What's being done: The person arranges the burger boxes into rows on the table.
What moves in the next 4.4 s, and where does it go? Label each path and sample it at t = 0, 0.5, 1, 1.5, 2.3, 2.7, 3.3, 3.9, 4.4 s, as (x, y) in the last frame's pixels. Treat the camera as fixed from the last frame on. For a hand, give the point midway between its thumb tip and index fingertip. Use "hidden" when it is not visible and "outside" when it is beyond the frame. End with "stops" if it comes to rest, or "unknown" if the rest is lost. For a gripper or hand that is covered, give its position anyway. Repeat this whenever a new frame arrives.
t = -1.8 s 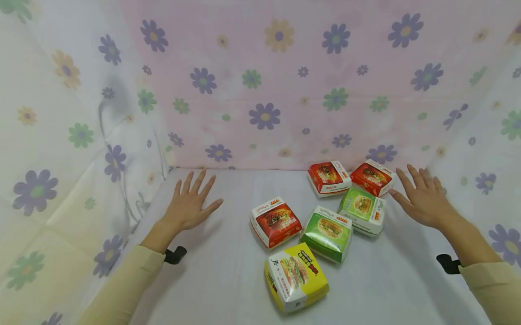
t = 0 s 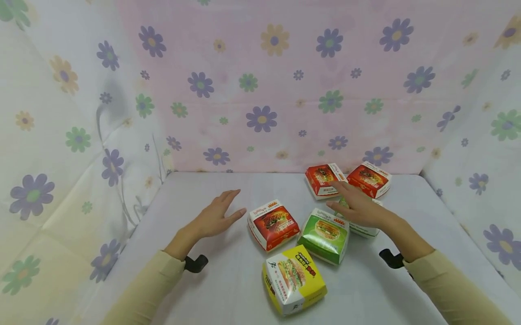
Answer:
left hand: (238, 200) (245, 209) (249, 215) (252, 217) (255, 215) (252, 214) (254, 220) stops
right hand: (323, 194) (305, 199) (290, 204) (284, 210) (283, 218) (286, 212) (275, 205) (277, 209) (283, 218)

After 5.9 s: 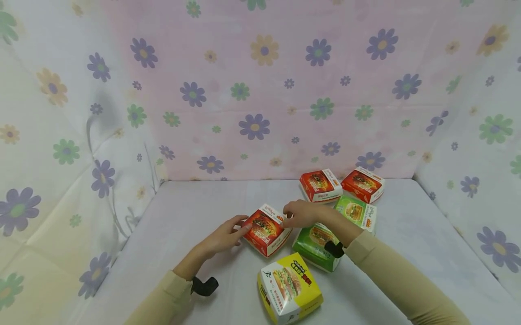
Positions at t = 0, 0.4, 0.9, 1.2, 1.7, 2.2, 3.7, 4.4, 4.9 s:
red and white burger box: (267, 229) (266, 229) (266, 229) (266, 229) (266, 230) (265, 227) (263, 227) (262, 226) (261, 214)
left hand: (246, 222) (245, 226) (246, 220) (243, 222) (246, 229) (242, 222) (241, 221) (242, 223) (240, 212)
right hand: (277, 222) (271, 216) (275, 224) (274, 212) (268, 212) (279, 225) (276, 222) (273, 225) (271, 211)

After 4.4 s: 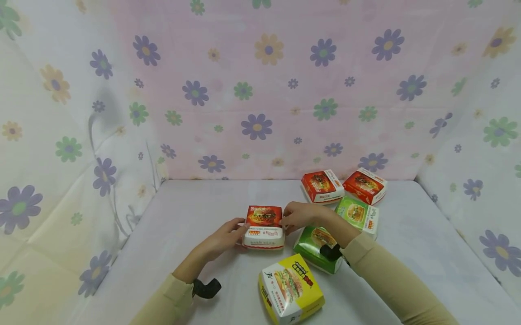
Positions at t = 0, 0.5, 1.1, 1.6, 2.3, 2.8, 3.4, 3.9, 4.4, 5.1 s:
red and white burger box: (264, 227) (263, 215) (259, 196) (254, 180) (247, 177) (242, 177) (240, 182) stops
left hand: (244, 223) (242, 212) (238, 195) (233, 179) (227, 176) (222, 177) (219, 179) (220, 184) (209, 183) (213, 193)
right hand: (275, 225) (272, 212) (270, 192) (265, 177) (256, 174) (250, 177) (249, 182) (249, 184) (253, 181) (264, 186)

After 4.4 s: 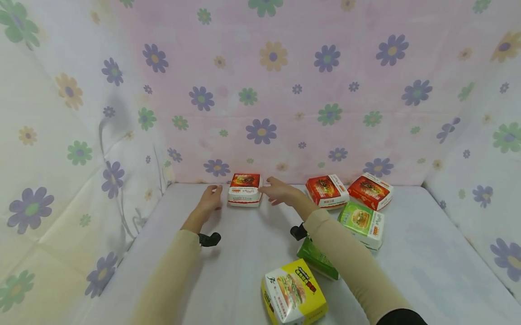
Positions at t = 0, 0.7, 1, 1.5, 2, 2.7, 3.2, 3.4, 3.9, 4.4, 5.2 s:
yellow burger box: (294, 293) (294, 293) (294, 293) (294, 293) (294, 293) (293, 294) (283, 289) (282, 284) (279, 276) (281, 277) (279, 270)
left hand: (214, 186) (218, 196) (229, 207) (253, 226) (269, 252) (277, 269) (266, 269) (266, 265) (263, 257) (264, 259) (261, 255)
right hand: (258, 185) (268, 190) (277, 199) (294, 212) (311, 250) (310, 297) (302, 289) (298, 280) (295, 262) (296, 285) (289, 271)

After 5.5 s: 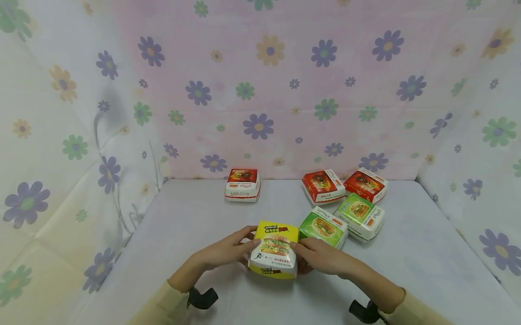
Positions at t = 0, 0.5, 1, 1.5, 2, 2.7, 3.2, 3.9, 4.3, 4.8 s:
yellow burger box: (274, 249) (267, 226) (256, 218) (245, 218) (239, 220) (235, 223) stops
left hand: (256, 235) (249, 214) (237, 208) (226, 209) (219, 211) (216, 214) (215, 215) (211, 215) (211, 209) (226, 209)
right hand: (284, 249) (277, 227) (265, 219) (252, 219) (245, 222) (244, 224) (244, 224) (252, 229) (263, 224) (290, 227)

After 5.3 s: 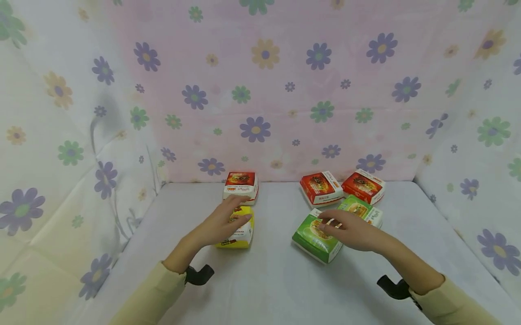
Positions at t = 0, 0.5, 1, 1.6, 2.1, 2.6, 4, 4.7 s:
left hand: (247, 208) (267, 203) (279, 196) (292, 188) (303, 189) (303, 191) (293, 188) (296, 188)
right hand: (313, 224) (330, 207) (335, 194) (332, 175) (327, 172) (325, 175) (325, 184) (321, 178)

